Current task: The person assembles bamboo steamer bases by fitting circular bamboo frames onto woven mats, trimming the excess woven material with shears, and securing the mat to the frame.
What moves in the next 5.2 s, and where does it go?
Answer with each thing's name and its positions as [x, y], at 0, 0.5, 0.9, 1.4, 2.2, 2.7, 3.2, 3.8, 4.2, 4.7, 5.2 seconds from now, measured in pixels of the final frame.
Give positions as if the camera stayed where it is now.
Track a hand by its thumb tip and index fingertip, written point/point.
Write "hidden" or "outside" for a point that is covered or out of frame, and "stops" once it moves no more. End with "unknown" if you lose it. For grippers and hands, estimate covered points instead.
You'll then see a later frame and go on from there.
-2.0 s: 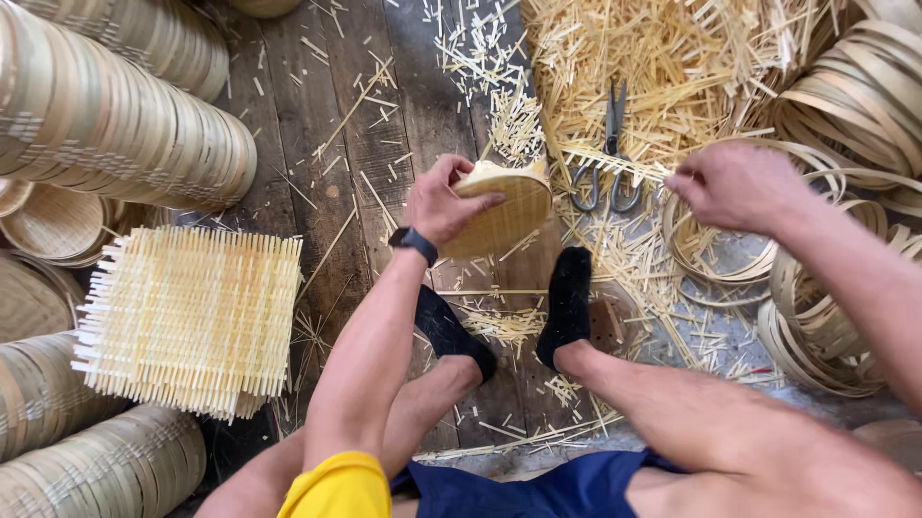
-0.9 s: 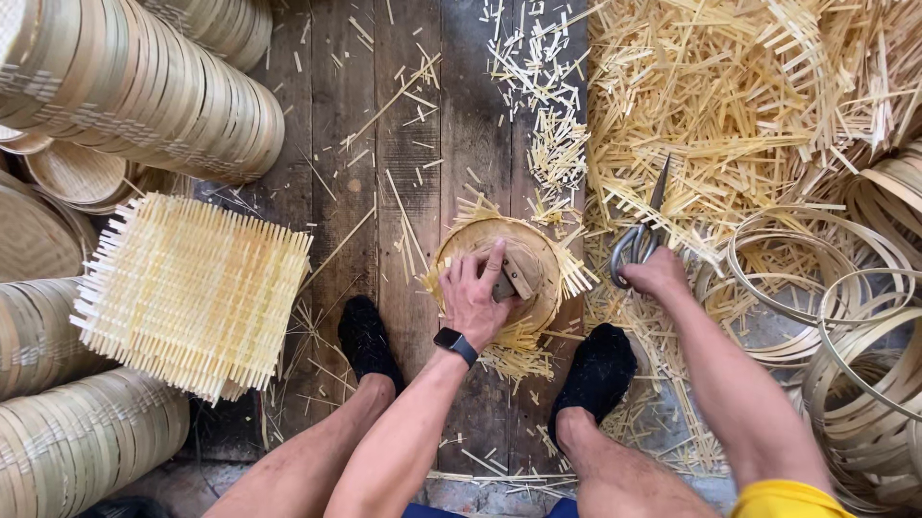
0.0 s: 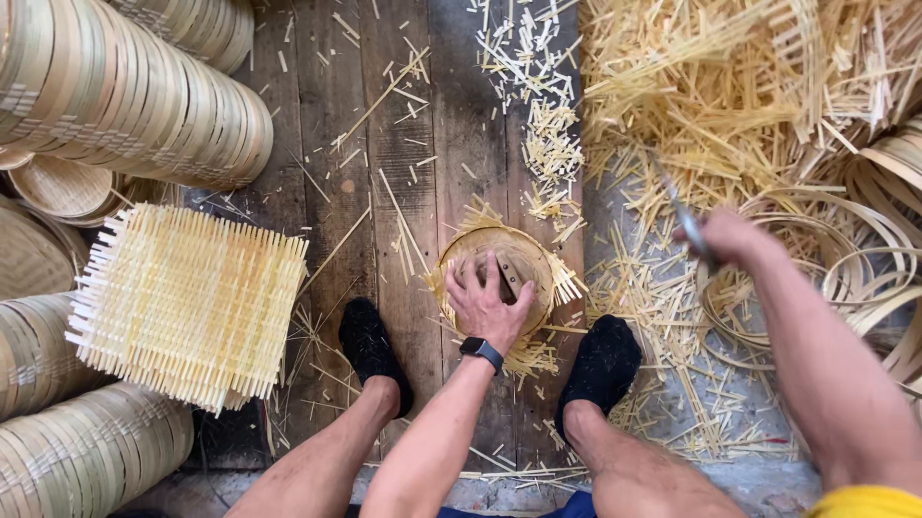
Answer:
large metal shears: [687, 223] [581, 258] [589, 252] [585, 257] [593, 258] [586, 253] [579, 253] [592, 255] stops
round woven bamboo tray: [496, 283] [498, 275] [506, 278] [513, 280] [513, 283] [519, 291] [515, 287] [517, 285] [512, 285] stops
round wooden mold with block handle: [498, 281] [501, 273] [509, 277] [516, 280] [516, 281] [523, 289] [517, 284] [519, 283] [515, 284] stops
left hand: [530, 288]/[491, 248] [533, 283]/[454, 249] [534, 296]/[474, 237] [535, 307]/[489, 234] [537, 307]/[483, 241] [527, 327]/[515, 243] [539, 312]/[502, 244] [520, 329]/[530, 253] [537, 314]/[518, 247] [537, 317]/[535, 263] [522, 332]/[542, 287]
right hand: [670, 238]/[686, 249] [592, 287]/[624, 262] [610, 267]/[631, 255] [594, 279]/[625, 260] [607, 275]/[633, 267] [604, 271]/[632, 257] [602, 272]/[628, 255] [618, 257]/[639, 255] [626, 256]/[638, 257] [621, 256]/[638, 257] [610, 262]/[632, 252]

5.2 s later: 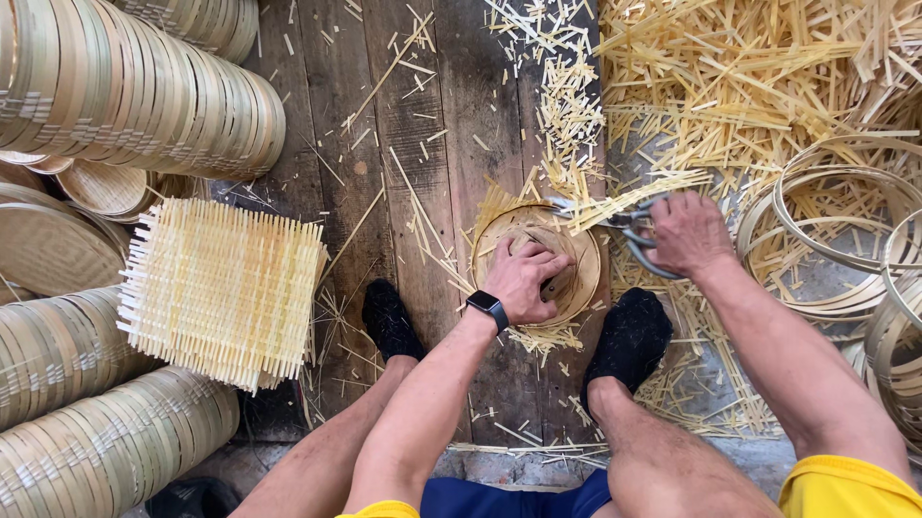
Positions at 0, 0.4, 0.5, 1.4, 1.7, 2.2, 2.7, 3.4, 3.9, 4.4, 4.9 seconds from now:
large metal shears: [619, 220] [620, 221] [615, 222] [606, 221] [603, 218] [610, 222] [685, 171] stops
round woven bamboo tray: [536, 265] [526, 254] [524, 257] [534, 261] [528, 262] [530, 265] [537, 267] [554, 267] [549, 276] [551, 253] [549, 250]
left hand: [548, 306]/[568, 259] [558, 281]/[517, 231] [559, 278]/[501, 227] [534, 301]/[541, 225] [557, 285]/[526, 218] [557, 298]/[556, 243] [526, 224]/[513, 199] [552, 208]/[542, 205] [493, 269]/[489, 267] [514, 290]/[516, 288] [526, 296]/[513, 284]
right hand: [645, 229]/[670, 217] [650, 225]/[670, 221] [640, 229]/[666, 219] [635, 233]/[665, 214] [646, 222]/[657, 218] [649, 227]/[664, 227] [667, 227]/[710, 201] [603, 258]/[613, 260] [604, 269]/[615, 269] [599, 275]/[600, 285] [593, 280]/[592, 277]

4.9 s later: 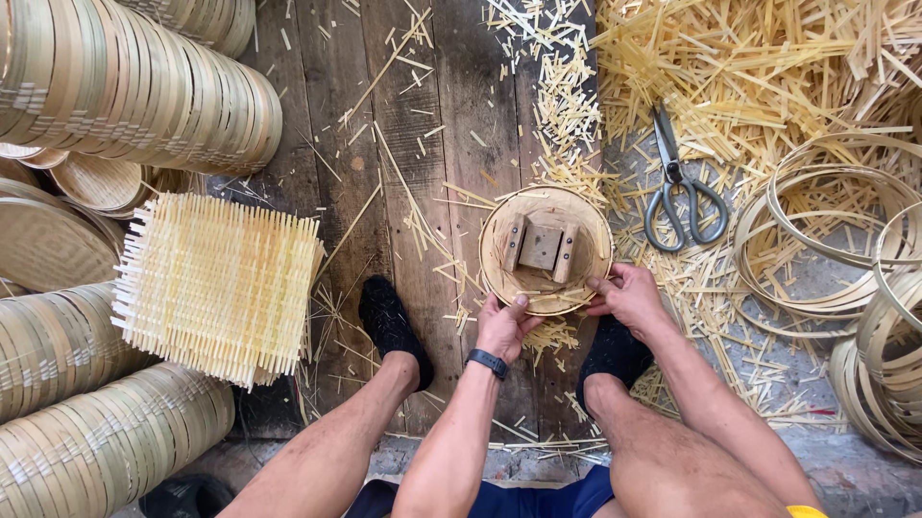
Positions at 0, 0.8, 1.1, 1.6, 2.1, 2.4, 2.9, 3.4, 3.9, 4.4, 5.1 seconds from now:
round woven bamboo tray: [545, 250] [555, 237] [512, 252] [487, 82] outside stops
round wooden mold with block handle: [540, 246] [564, 265] [584, 268] [615, 270] [545, 259] [518, 250] [527, 246] hidden hidden hidden hidden
square woven bamboo mat: [215, 288] [215, 288] [215, 288] [215, 288] [215, 288] [215, 288] [407, 210] [530, 247] [533, 234] [545, 234] [545, 234]
thin bamboo hoop: [913, 270] [913, 270] [913, 270] [913, 270] [913, 270] [913, 270] [913, 270] [913, 270] [913, 270] outside [639, 453]
left hand: [521, 297]/[508, 285] [537, 254]/[531, 224] [464, 227]/[477, 226] [440, 197]/[443, 194] [495, 246]/[484, 235] [347, 271]/[289, 245] [443, 280]/[455, 248] [471, 257]/[440, 241] [478, 249]/[467, 238] [529, 232]/[505, 209] [548, 238]/[578, 278]
right hand: [587, 281]/[586, 279] [560, 274]/[586, 238] [612, 278]/[590, 248] [642, 286]/[626, 250] [614, 247]/[585, 249] [579, 267]/[570, 266] [623, 236]/[607, 235] [588, 251]/[594, 238] [623, 238]/[642, 220] outside [580, 316]/[586, 304]

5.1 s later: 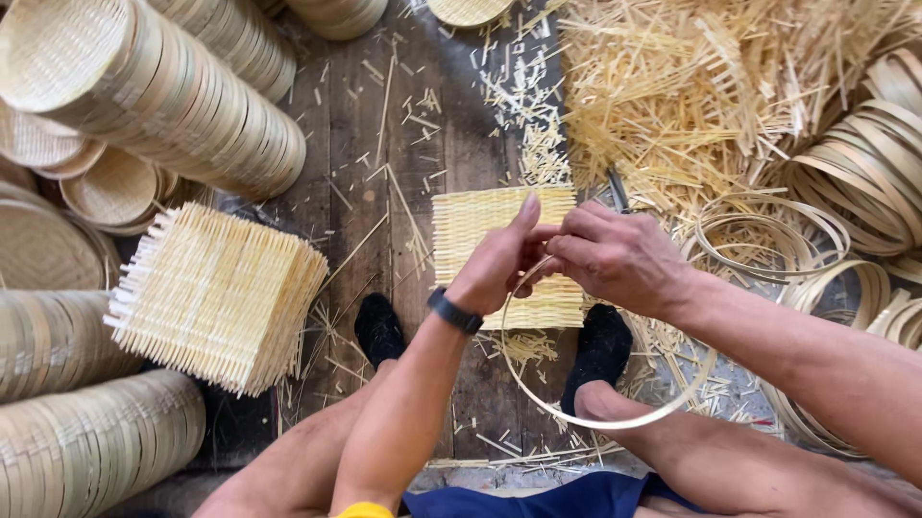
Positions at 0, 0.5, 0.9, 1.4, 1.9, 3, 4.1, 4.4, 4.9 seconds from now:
square woven bamboo mat: [507, 258] [507, 258] [507, 258] [507, 258] [507, 258] [507, 258] [508, 236] [516, 245] [505, 263]
thin bamboo hoop: [608, 338] [534, 246] [524, 265] [508, 237] [505, 258] [502, 257] [509, 248] [509, 241] [503, 256]
left hand: [529, 204]/[549, 241] [445, 197]/[472, 212] [454, 192]/[455, 218] [423, 203]/[429, 224] [448, 257]/[442, 248] [446, 259]/[439, 257] [500, 211]/[497, 196] [504, 203]/[502, 201] [501, 200]/[499, 206]
right hand: [555, 259]/[559, 248] [588, 178]/[576, 178] [592, 194]/[582, 221] [590, 190]/[590, 224] [558, 248]/[560, 230] [557, 248]/[563, 237] [475, 313]/[474, 252] [477, 307]/[475, 259] [513, 202]/[531, 229]

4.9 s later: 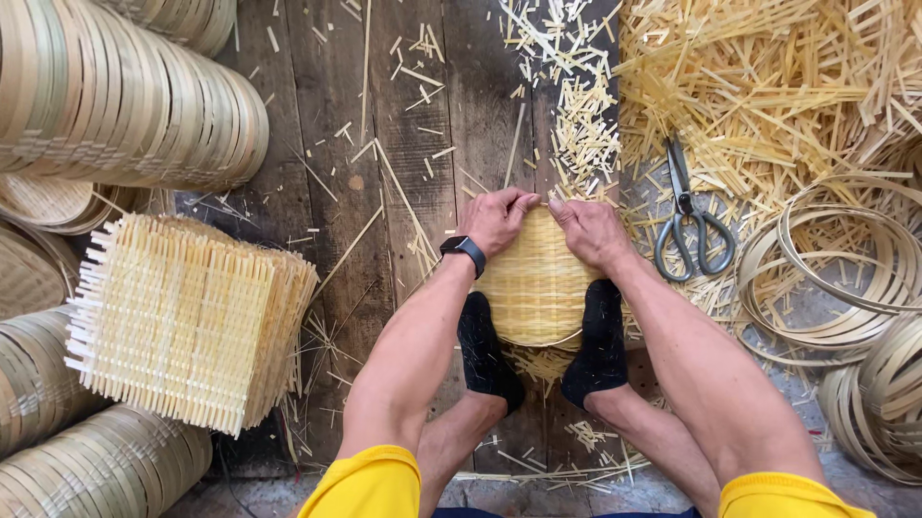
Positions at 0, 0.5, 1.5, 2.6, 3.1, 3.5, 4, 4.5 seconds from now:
large metal shears: [684, 204] [684, 204] [684, 204] [661, 282] [618, 263] [619, 257] stops
round wooden mold with block handle: hidden hidden [557, 278] [531, 286] [538, 285] [547, 289] [544, 292] [538, 282]
square woven bamboo mat: [536, 273] [538, 268] [579, 305] [535, 292] [540, 292] [549, 295] [544, 298] [541, 291]
thin bamboo hoop: [536, 275] [538, 271] [573, 300] [533, 290] [536, 289] [544, 293] [539, 295] [537, 289]
left hand: [534, 196]/[530, 199] [518, 191]/[505, 220] [542, 324]/[533, 314] [562, 313]/[554, 281] [566, 298]/[514, 248] [567, 311]/[538, 248] [554, 330]/[561, 260] [548, 306]/[507, 248]
right hand: [551, 200]/[571, 230] [553, 192]/[579, 232] [709, 275]/[721, 269] [644, 310]/[674, 308] [645, 279]/[658, 270] [644, 268]/[662, 264] [640, 268]/[659, 256] [628, 273]/[657, 254]

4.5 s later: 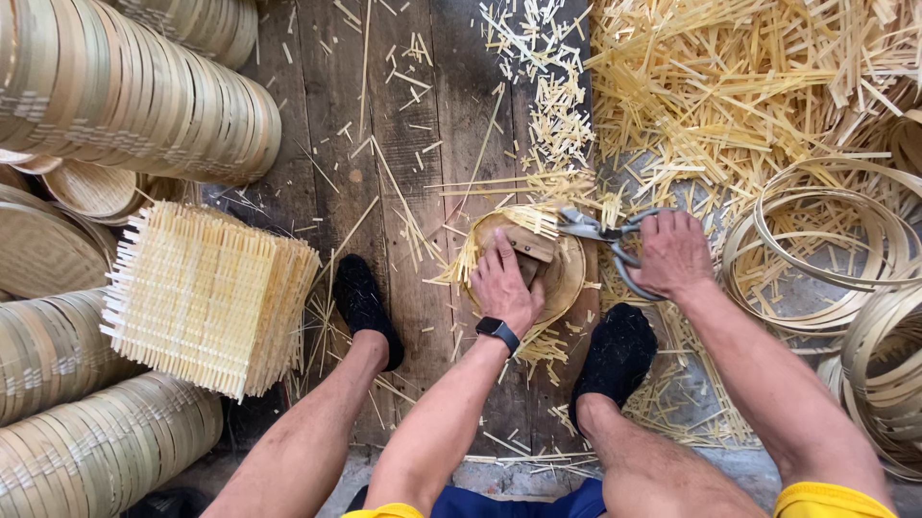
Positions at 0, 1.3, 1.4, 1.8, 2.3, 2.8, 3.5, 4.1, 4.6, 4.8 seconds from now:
large metal shears: [609, 235] [616, 232] [614, 238] [606, 235] [611, 236] [599, 228] [606, 233] [591, 229] [591, 233] [602, 236]
round wooden mold with block handle: [527, 259] [525, 270] [526, 268] [530, 272] [533, 271] [533, 276] [532, 269] [536, 278] stops
left hand: [540, 283]/[494, 226] [561, 289]/[525, 236] [558, 290]/[532, 235] [553, 294]/[523, 231] [543, 307]/[522, 232] [531, 317]/[543, 239] [544, 296]/[518, 226] [527, 306]/[556, 244] [554, 318]/[559, 251] [545, 321]/[559, 264]
right hand: [625, 254]/[655, 234] [632, 253]/[661, 233] [626, 260]/[658, 232] [639, 242]/[653, 239] [634, 243]/[661, 236] [623, 249]/[650, 230] [643, 239]/[656, 239] [637, 251]/[648, 226] [621, 254]/[644, 227] [645, 247]/[653, 244]

